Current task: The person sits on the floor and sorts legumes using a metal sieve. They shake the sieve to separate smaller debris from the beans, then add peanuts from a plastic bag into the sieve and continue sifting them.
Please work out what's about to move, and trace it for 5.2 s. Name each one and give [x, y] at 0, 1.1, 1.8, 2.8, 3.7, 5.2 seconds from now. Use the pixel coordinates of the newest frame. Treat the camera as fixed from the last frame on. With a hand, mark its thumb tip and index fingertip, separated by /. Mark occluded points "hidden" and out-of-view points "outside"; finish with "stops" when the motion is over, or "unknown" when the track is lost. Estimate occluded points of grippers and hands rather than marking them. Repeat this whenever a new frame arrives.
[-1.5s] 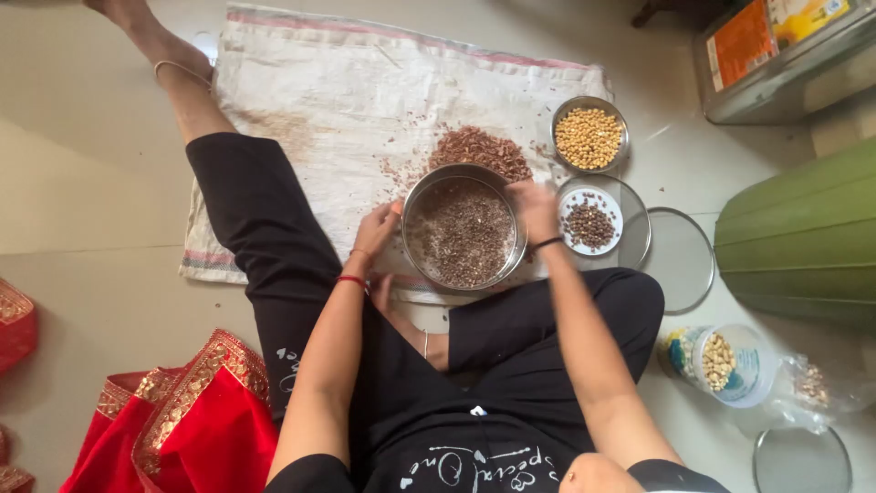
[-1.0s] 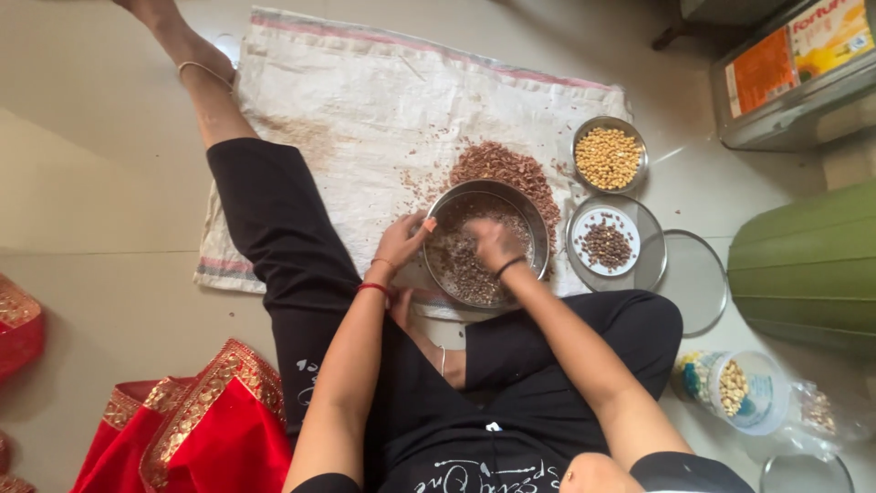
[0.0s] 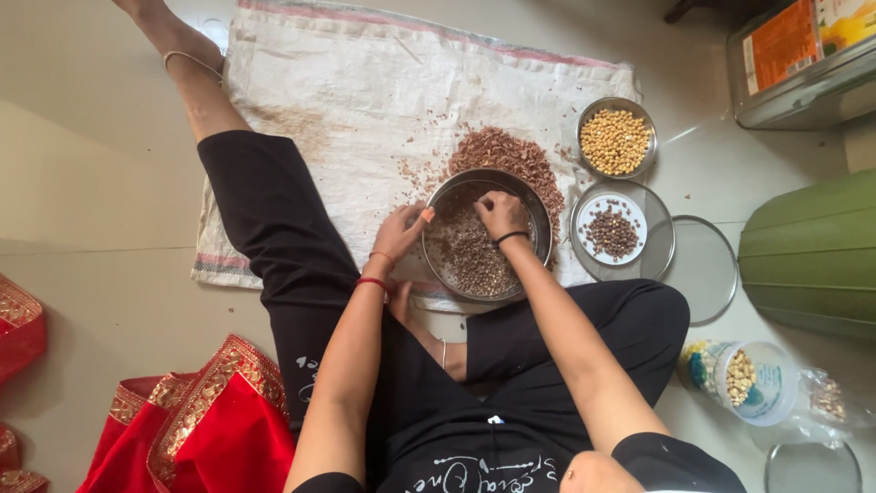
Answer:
round metal sieve: [486, 236] [486, 235] [483, 232] [484, 234] [483, 233] [475, 204]
left hand: [430, 213]/[424, 205] [431, 213]/[423, 206] [427, 212]/[423, 206] [428, 212]/[422, 209] [428, 212]/[422, 209] [407, 212]/[399, 180]
right hand: [477, 205]/[482, 204] [480, 196]/[485, 192] [466, 222]/[470, 220] [472, 185]/[474, 190] [453, 191]/[454, 190] [631, 213]/[628, 207]

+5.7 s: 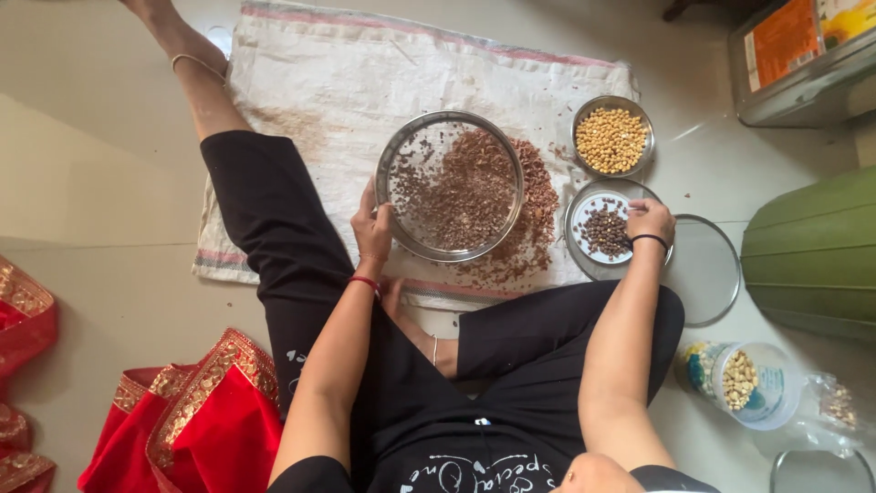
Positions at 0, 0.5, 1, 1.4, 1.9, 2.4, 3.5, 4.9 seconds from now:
round metal sieve: [449, 186] [450, 187] [456, 147] [457, 146] [436, 167] [421, 161] [428, 135] [425, 139]
left hand: [386, 205]/[374, 175] [387, 205]/[373, 174] [368, 186]/[361, 160] [350, 189]/[351, 163] [343, 190]/[356, 166] [327, 194]/[344, 169] [321, 204]/[302, 182] [321, 198]/[326, 177]
right hand: [635, 212]/[631, 203] [508, 205]/[511, 193] [499, 188]/[526, 153] [495, 189]/[509, 166] [474, 203]/[474, 193] [461, 193]/[463, 183] [466, 165]/[470, 176] [467, 180]/[489, 151]

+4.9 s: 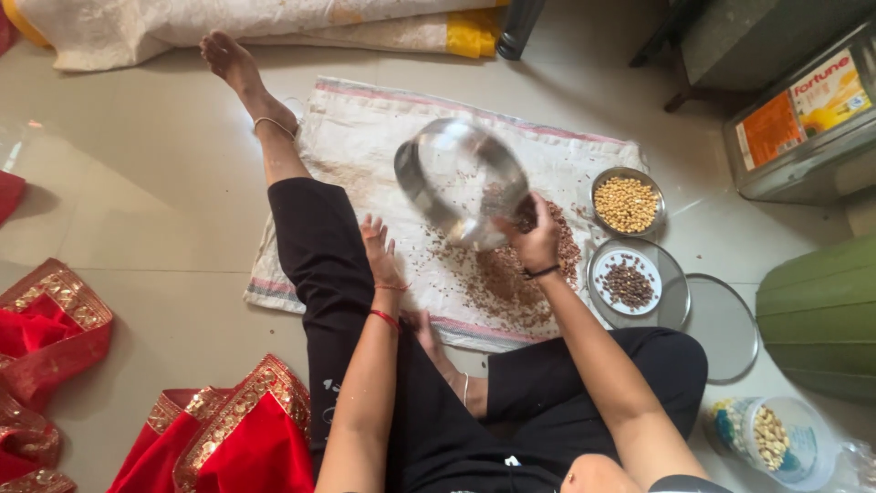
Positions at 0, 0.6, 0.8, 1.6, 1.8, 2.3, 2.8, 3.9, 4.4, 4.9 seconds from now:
round metal sieve: [461, 183] [469, 259] [468, 262] [469, 258] [469, 256] [471, 259] [472, 261] [472, 245] [453, 221] [459, 209]
left hand: [366, 230]/[370, 216] [409, 231]/[417, 226] [415, 232]/[420, 227] [416, 231]/[420, 222] [416, 232]/[418, 220] [420, 235]/[421, 220] [422, 238]/[424, 222] [419, 250]/[415, 214] [414, 247]/[403, 209] [446, 258]/[453, 214]
right hand: [496, 219]/[516, 196] [516, 268]/[526, 281] [507, 253]/[515, 261] [436, 242]/[431, 241] [429, 266]/[418, 262] [429, 272]/[414, 269] [445, 241]/[433, 238] [443, 236]/[426, 221] [479, 242]/[471, 239] [502, 234]/[501, 229]

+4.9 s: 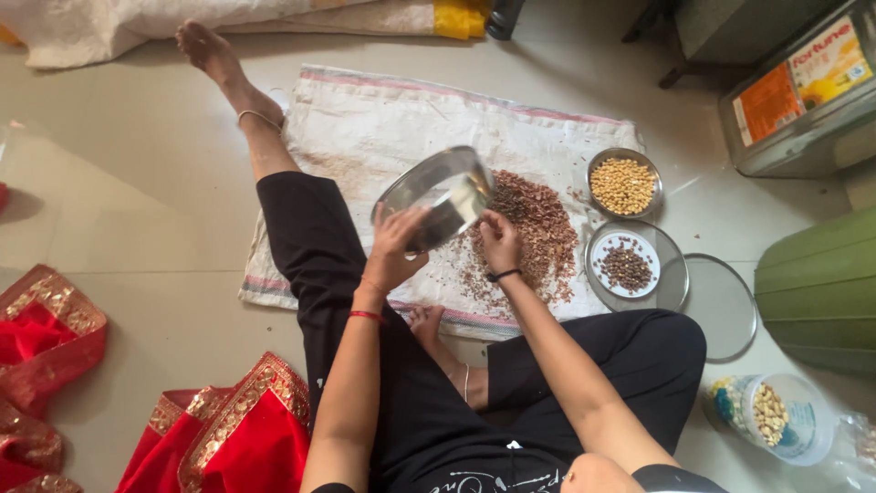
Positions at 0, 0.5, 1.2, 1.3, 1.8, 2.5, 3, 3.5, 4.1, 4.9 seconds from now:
round metal sieve: [434, 200] [429, 205] [416, 176] [420, 186] [445, 242] [447, 244] [449, 245] [449, 247] [449, 244] [455, 242]
left hand: [423, 251]/[427, 206] [414, 238]/[417, 208] [391, 238]/[374, 211] [383, 234]/[361, 208] [388, 229]/[386, 207] [402, 223]/[398, 221] [399, 222]/[398, 211] [399, 222]/[398, 212] [403, 226]/[401, 210] [411, 231]/[408, 210]
right hand: [484, 224]/[482, 218] [498, 220]/[482, 220] [462, 221]/[466, 202] [475, 214]/[474, 194] [454, 200]/[456, 185] [422, 228]/[423, 226] [434, 211]/[424, 200] [436, 206]/[419, 198] [447, 214]/[447, 212] [466, 216]/[460, 187]

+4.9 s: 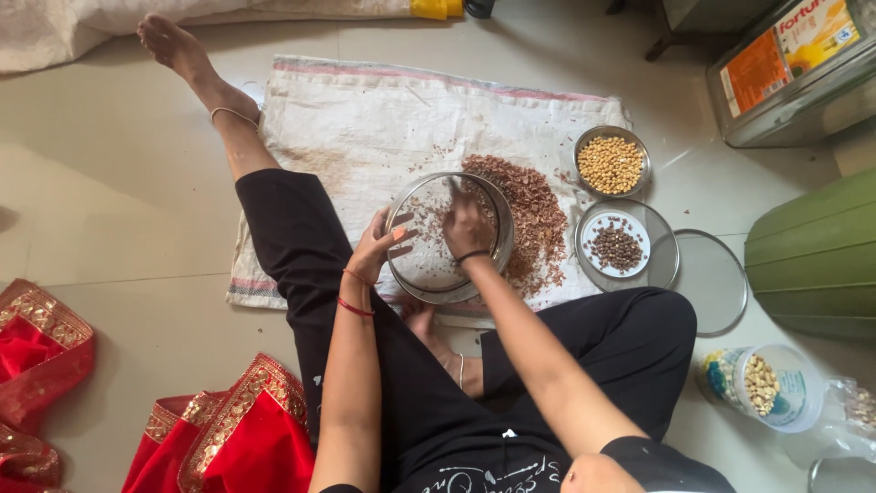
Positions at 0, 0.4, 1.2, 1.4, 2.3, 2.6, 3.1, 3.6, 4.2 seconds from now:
round metal sieve: [449, 237] [449, 235] [446, 244] [447, 247] [440, 217] [428, 233] [411, 240] stops
left hand: [403, 229]/[399, 207] [405, 230]/[398, 205] [387, 227]/[396, 207] [387, 226]/[398, 209] [383, 222]/[370, 199] [426, 230]/[428, 208] [435, 207]/[437, 184] [435, 207]/[435, 188] [454, 277]/[457, 268]
right hand: [459, 209]/[451, 179] [457, 236]/[477, 235] [527, 196]/[508, 209] [514, 197]/[501, 212] [505, 209]/[497, 204] [485, 197]/[478, 194] [459, 192]/[451, 181] stops

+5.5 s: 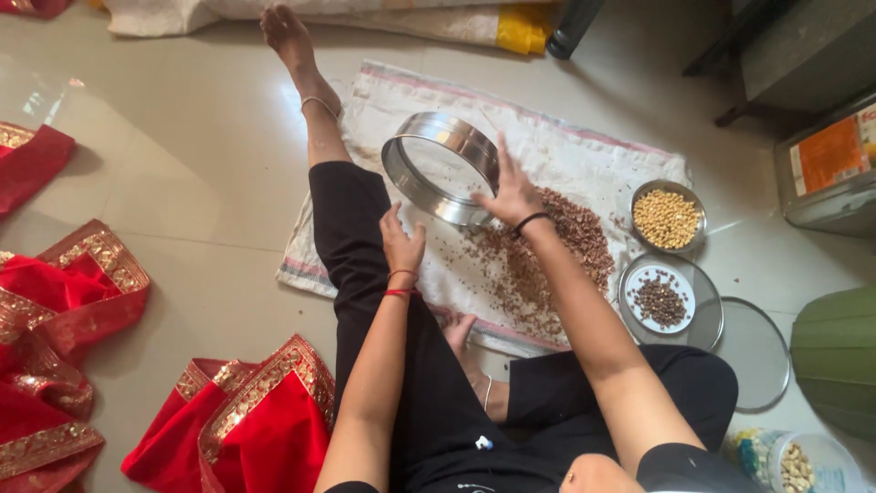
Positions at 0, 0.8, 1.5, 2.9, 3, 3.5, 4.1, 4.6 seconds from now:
round metal sieve: [442, 168] [433, 172] [456, 168] [505, 250] [505, 252] [509, 284] stops
left hand: [418, 224]/[398, 202] [429, 228]/[402, 204] [429, 229]/[403, 206] [448, 243]/[443, 244] [450, 245]/[447, 242] [475, 260]/[452, 249] [461, 234]/[453, 227] [490, 245]/[484, 239]
right hand: [465, 196]/[498, 129] [445, 181]/[457, 113] [465, 173]/[462, 104] [560, 268]/[569, 258] [589, 275]/[608, 257] outside outside outside

